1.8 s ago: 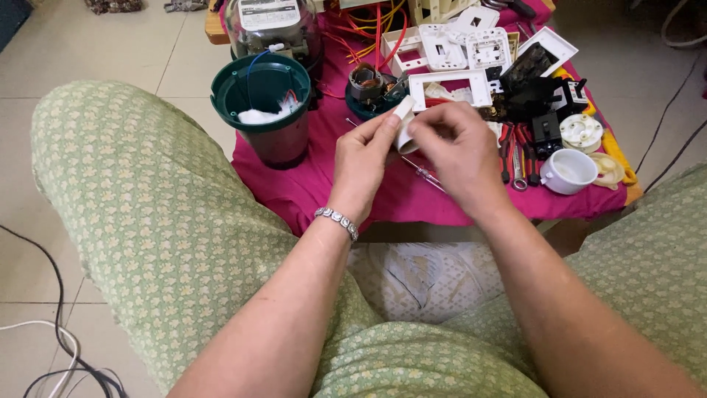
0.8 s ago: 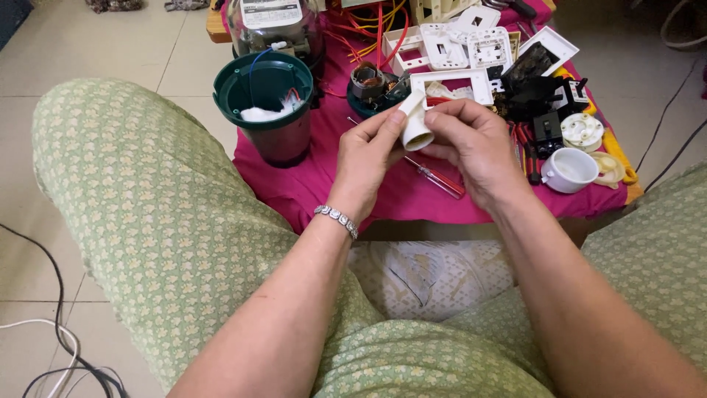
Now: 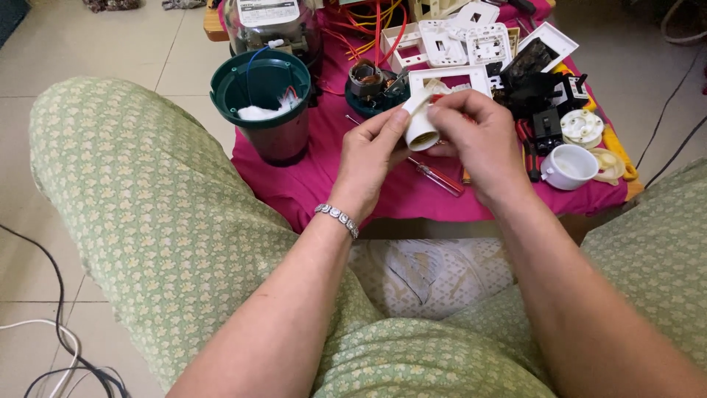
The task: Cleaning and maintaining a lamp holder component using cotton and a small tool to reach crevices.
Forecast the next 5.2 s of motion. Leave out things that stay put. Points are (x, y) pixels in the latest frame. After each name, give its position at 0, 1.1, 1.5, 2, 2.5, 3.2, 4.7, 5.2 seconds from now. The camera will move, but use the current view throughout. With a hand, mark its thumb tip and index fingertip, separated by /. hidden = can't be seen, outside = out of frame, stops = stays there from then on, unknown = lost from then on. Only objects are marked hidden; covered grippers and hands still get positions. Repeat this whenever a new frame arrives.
white plastic lamp holder: (420, 122) (435, 126) (426, 127) (425, 130) (410, 126) (391, 124) (403, 121) (393, 127)
left hand: (405, 112)/(407, 104) (426, 134)/(418, 115) (432, 141)/(421, 119) (433, 144)/(421, 121) (417, 131)/(402, 118) (384, 110)/(384, 122) (408, 121)/(395, 110) (386, 117)/(381, 125)
right hand: (429, 112)/(433, 109) (446, 106)/(443, 107) (438, 117)/(436, 113) (437, 121)/(435, 117) (421, 125)/(423, 119) (393, 145)/(394, 140) (422, 115)/(422, 113) (390, 153)/(392, 144)

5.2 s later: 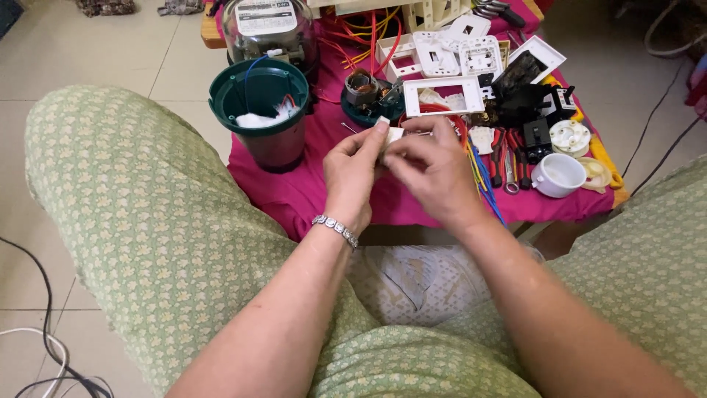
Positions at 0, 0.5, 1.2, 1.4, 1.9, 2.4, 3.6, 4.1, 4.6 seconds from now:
white plastic lamp holder: (390, 136) (396, 136) (404, 139) (396, 140) (396, 147) (388, 145) (387, 146) (402, 151) (406, 147)
left hand: (384, 126)/(379, 133) (404, 130)/(393, 130) (413, 139)/(399, 130) (402, 132)/(393, 133) (400, 130)/(395, 140) (382, 127)/(386, 145) (363, 130)/(383, 151) (389, 132)/(398, 148) (409, 140)/(393, 139)
right hand: (388, 161)/(389, 152) (408, 135)/(409, 134) (418, 134)/(418, 132) (404, 140)/(402, 136) (401, 143)/(401, 138) (390, 146)/(389, 143) (385, 157)/(379, 145) (401, 145)/(401, 125) (421, 137)/(419, 128)

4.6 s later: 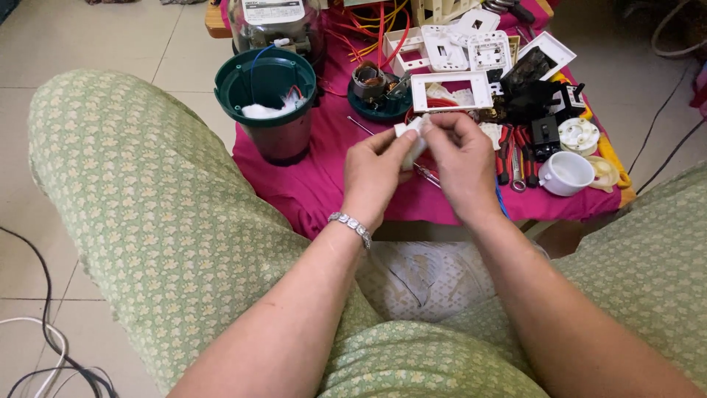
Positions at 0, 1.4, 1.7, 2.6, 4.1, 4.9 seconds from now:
white plastic lamp holder: (411, 142) (413, 123) (413, 121) (419, 143) (401, 142) (405, 147)
left hand: (414, 134)/(398, 133) (417, 138)/(412, 117) (416, 138)/(415, 114) (420, 145)/(412, 130) (427, 150)/(392, 131) (430, 164)/(401, 127)
right hand: (426, 131)/(425, 122) (415, 136)/(423, 128) (424, 129)/(426, 125) (425, 135)/(424, 130) (427, 138)/(422, 130) (430, 143)/(424, 137)

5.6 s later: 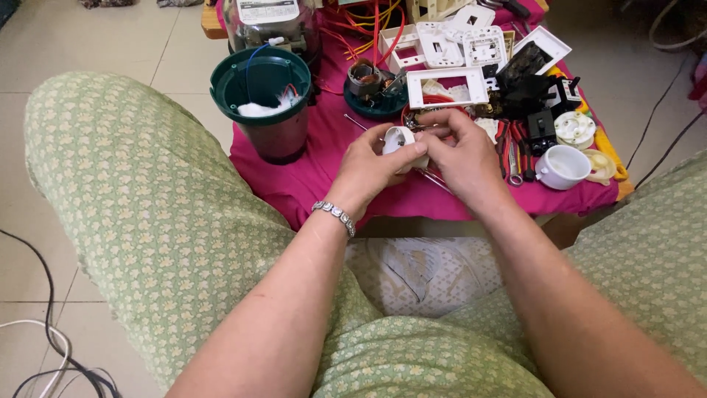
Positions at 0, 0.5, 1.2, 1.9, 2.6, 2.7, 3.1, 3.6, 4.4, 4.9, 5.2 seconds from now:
white plastic lamp holder: (403, 146) (410, 144) (411, 144) (400, 143) (406, 153) (417, 157) (404, 142) (420, 155) (419, 144) (408, 122) (419, 123)
left hand: (427, 149)/(393, 130) (428, 163)/(406, 118) (433, 167)/(412, 111) (414, 131)/(387, 118) (409, 126)/(393, 132) (423, 137)/(401, 131) (420, 134)/(388, 119) (427, 132)/(411, 121) (433, 146)/(410, 118) (417, 126)/(386, 101) (430, 132)/(401, 103)
right hand: (415, 143)/(419, 123) (423, 134)/(419, 130) (423, 132)/(420, 128) (413, 139)/(411, 130) (417, 136)/(412, 134) (426, 133)/(417, 135) (417, 135)/(414, 133) (423, 132)/(419, 129) (428, 125)/(424, 128) (442, 113)/(439, 106) (440, 114)/(437, 107)

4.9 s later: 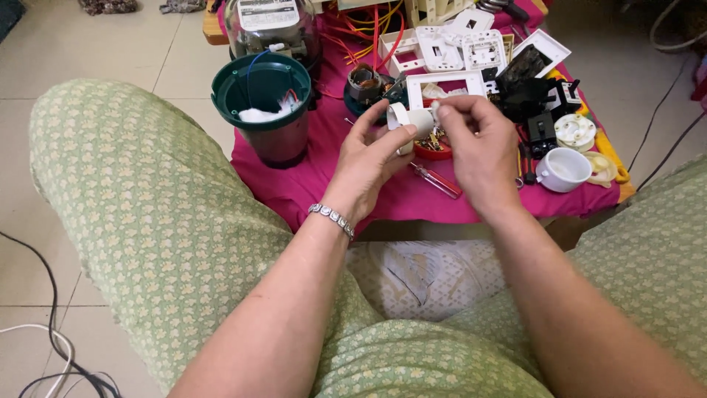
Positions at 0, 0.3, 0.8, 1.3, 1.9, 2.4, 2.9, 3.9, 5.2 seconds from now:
white plastic lamp holder: (409, 124) (420, 125) (419, 124) (426, 131) (408, 132) (400, 138) (403, 136) (401, 108) (389, 128)
small cotton wad: (435, 109) (438, 110) (436, 112) (435, 113) (418, 116) (417, 118) (416, 118) (436, 91) hidden
left hand: (418, 128)/(387, 103) (430, 134)/(401, 105) (431, 146)/(406, 102) (440, 159)/(419, 102) (434, 151)/(404, 112) (426, 166)/(400, 113) (427, 168)/(403, 109) (359, 97)/(408, 110) (352, 101)/(388, 121)
right hand: (443, 115)/(440, 107) (441, 116)/(438, 109) (439, 117)/(435, 110) (444, 116)/(440, 110) (422, 125)/(421, 117) (420, 134)/(416, 129) (423, 128)/(419, 124) (450, 98)/(444, 87) (401, 124)/(404, 119)

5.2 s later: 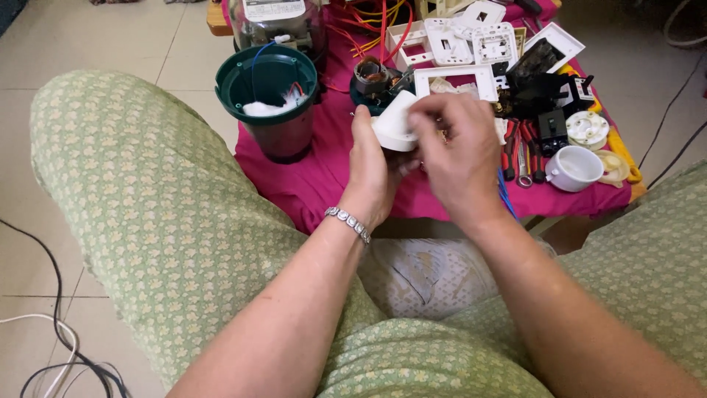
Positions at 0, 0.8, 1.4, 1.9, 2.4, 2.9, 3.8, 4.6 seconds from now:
white plastic lamp holder: (397, 124) (402, 129) (408, 130) (414, 132) (400, 139) (391, 134) (399, 114) (397, 115)
left hand: (360, 96)/(395, 117) (381, 102)/(395, 116) (382, 104)/(395, 128) (400, 106)/(406, 119) (369, 108)/(397, 132) (360, 109)/(387, 130) (370, 88)/(385, 98) (364, 97)/(383, 96)
right hand: (410, 120)/(414, 115) (410, 118)/(411, 115) (401, 126)/(401, 123) (420, 117)/(421, 117) (420, 119)/(423, 116) (394, 134)/(396, 132) (419, 124)/(417, 116) (416, 136)/(418, 132)

